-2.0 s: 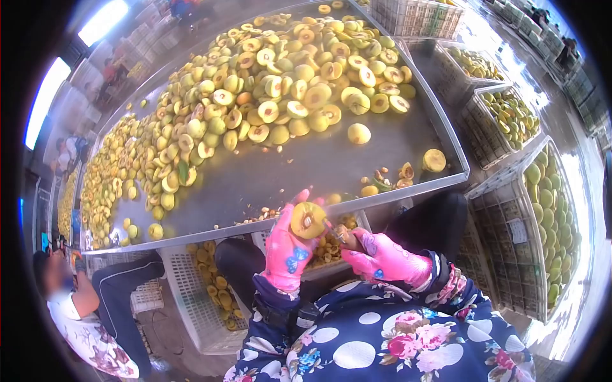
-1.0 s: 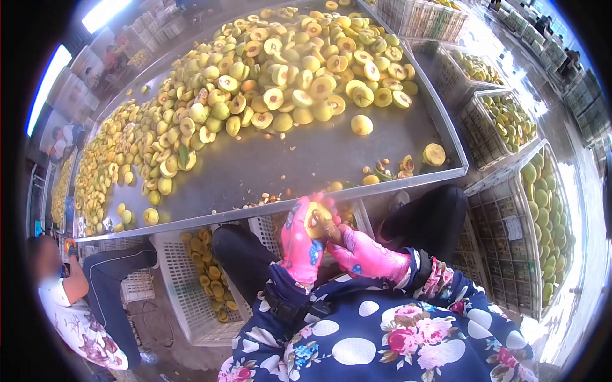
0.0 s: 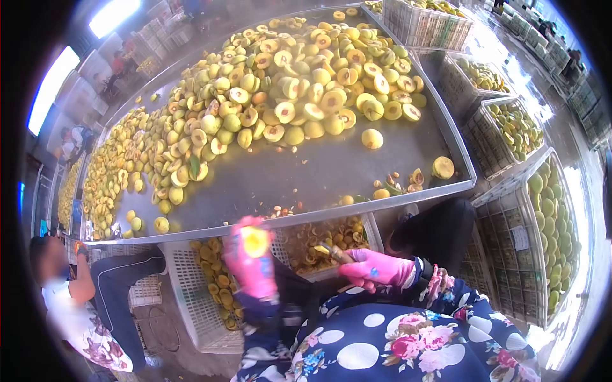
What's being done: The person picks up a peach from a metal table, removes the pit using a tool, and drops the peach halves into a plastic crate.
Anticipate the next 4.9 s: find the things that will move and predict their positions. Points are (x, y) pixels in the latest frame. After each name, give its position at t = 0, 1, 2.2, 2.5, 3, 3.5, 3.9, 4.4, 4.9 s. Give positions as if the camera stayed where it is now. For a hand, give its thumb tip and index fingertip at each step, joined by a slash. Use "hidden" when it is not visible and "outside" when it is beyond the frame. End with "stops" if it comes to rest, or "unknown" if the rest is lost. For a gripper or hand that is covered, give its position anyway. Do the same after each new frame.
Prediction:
wooden-handled pitting tool: (336, 253) (373, 232) (343, 224) (347, 233) (342, 249) (363, 246) (375, 227) (361, 212) (356, 227)
yellow peach half: hidden (323, 122) (330, 214) (336, 220) (233, 231) hidden hidden hidden hidden
yellow peach half: (314, 129) (314, 129) (314, 129) (314, 129) (314, 129) (326, 132) (328, 146) (326, 191) (315, 212)
left hand: (238, 227)/(243, 220) (325, 117)/(323, 113) (318, 195)/(335, 193) (332, 203)/(344, 204) (224, 215)/(229, 210) (325, 142)/(314, 124) (309, 143)/(328, 139) (303, 186)/(324, 173) (290, 194)/(318, 189)
right hand: (344, 271)/(345, 277) (373, 242)/(374, 247) (346, 243)/(344, 235) (350, 248)/(348, 248) (348, 263)/(355, 267) (363, 257)/(369, 260) (376, 240)/(374, 245) (360, 230)/(353, 230) (358, 244)/(353, 243)

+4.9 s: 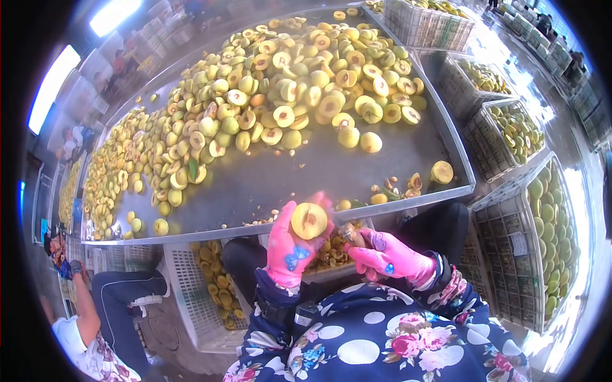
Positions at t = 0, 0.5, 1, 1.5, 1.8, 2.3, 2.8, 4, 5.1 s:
wooden-handled pitting tool: (351, 235) (338, 238) (336, 244) (342, 225) (342, 219) (340, 248) (337, 245) (326, 253) (321, 265)
yellow peach half: (309, 221) (312, 232) (320, 238) (321, 230) (327, 245) (317, 237) (324, 238) (318, 237) (317, 246)
left hand: (286, 201)/(314, 196) (289, 212)/(318, 206) (302, 218)/(322, 217) (307, 221)/(322, 212) (314, 233)/(329, 223) (299, 223)/(317, 213) (309, 226)/(317, 216) (310, 224)/(314, 223) (303, 233)/(310, 228)
right hand: (353, 252)/(348, 250) (343, 257)/(346, 247) (340, 264)/(349, 256) (337, 247)/(339, 237) (341, 236)/(344, 217) (342, 270)/(349, 258) (340, 263)/(341, 256) (329, 270)/(331, 264) (334, 282)/(332, 290)

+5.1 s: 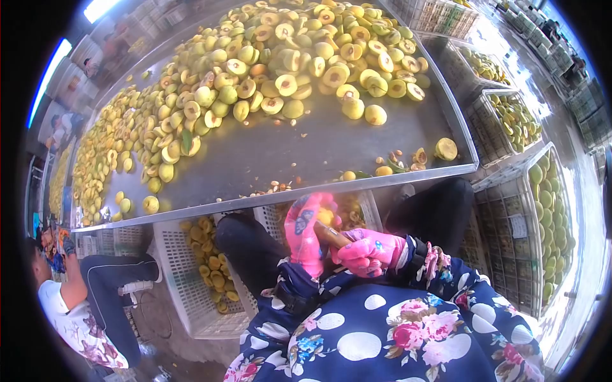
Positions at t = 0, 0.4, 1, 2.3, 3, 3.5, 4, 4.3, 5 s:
wooden-handled pitting tool: (331, 236) (345, 231) hidden (342, 211) (341, 224) (345, 233) (346, 219) (325, 200) (333, 202)
yellow peach half: hidden hidden (195, 119) (329, 193) (333, 205) hidden hidden hidden hidden
yellow-green peach half: hidden hidden hidden (220, 142) (220, 142) (220, 142) (225, 147) (268, 181) (312, 197)
left hand: (311, 201)/(318, 196) (185, 217)/(185, 217) (218, 119)/(215, 117) (316, 174)/(334, 174) (318, 184)/(336, 186) (197, 172)/(187, 167) (213, 135)/(232, 135) (246, 160)/(274, 157) (290, 175)/(312, 171)
right hand: (346, 254)/(342, 264) (345, 244)/(353, 240) (356, 238)/(363, 238) (346, 234)/(350, 224) (352, 242)/(347, 256) (345, 244)/(353, 238) (346, 231)/(355, 233) (332, 219)/(336, 214) (338, 222)/(340, 209)

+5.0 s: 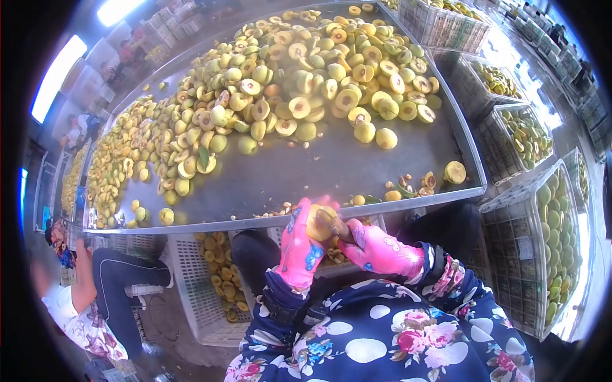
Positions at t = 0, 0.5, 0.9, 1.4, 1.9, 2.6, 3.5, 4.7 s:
wooden-handled pitting tool: (340, 228) (343, 233) (346, 232) (346, 239) (348, 246) (336, 257) (352, 252) (352, 227)
yellow-green peach half: (321, 223) (327, 228) (331, 226) (334, 231) (340, 235) (333, 237) hidden hidden
left hand: (301, 203)/(322, 198) (313, 207)/(332, 209) (316, 204)/(334, 205) (326, 209)/(341, 216) (330, 219)/(335, 221) (330, 225)/(334, 228) (194, 176)/(189, 175) (304, 201)/(328, 190)
right hand: (344, 248)/(347, 235) (353, 252)/(355, 244) (354, 249)/(357, 237) (355, 256)/(360, 250) (352, 260)/(347, 256) (343, 272)/(343, 274) (355, 262)/(361, 260) (354, 248)/(356, 240)

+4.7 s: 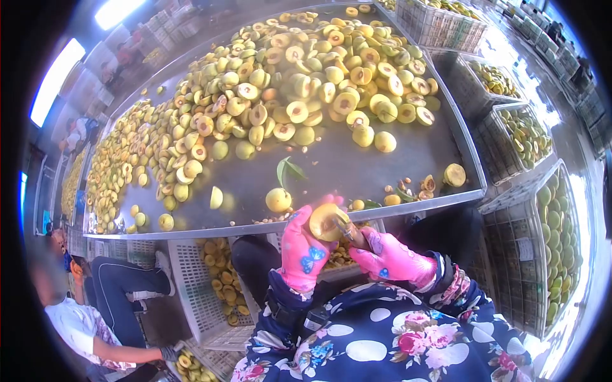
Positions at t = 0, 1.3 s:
wooden-handled pitting tool: (351, 233) (346, 247)
yellow peach half: (327, 222) (335, 233)
left hand: (302, 208)/(327, 197) (331, 218)/(333, 215)
right hand: (354, 255)/(355, 246) (350, 267)/(346, 261)

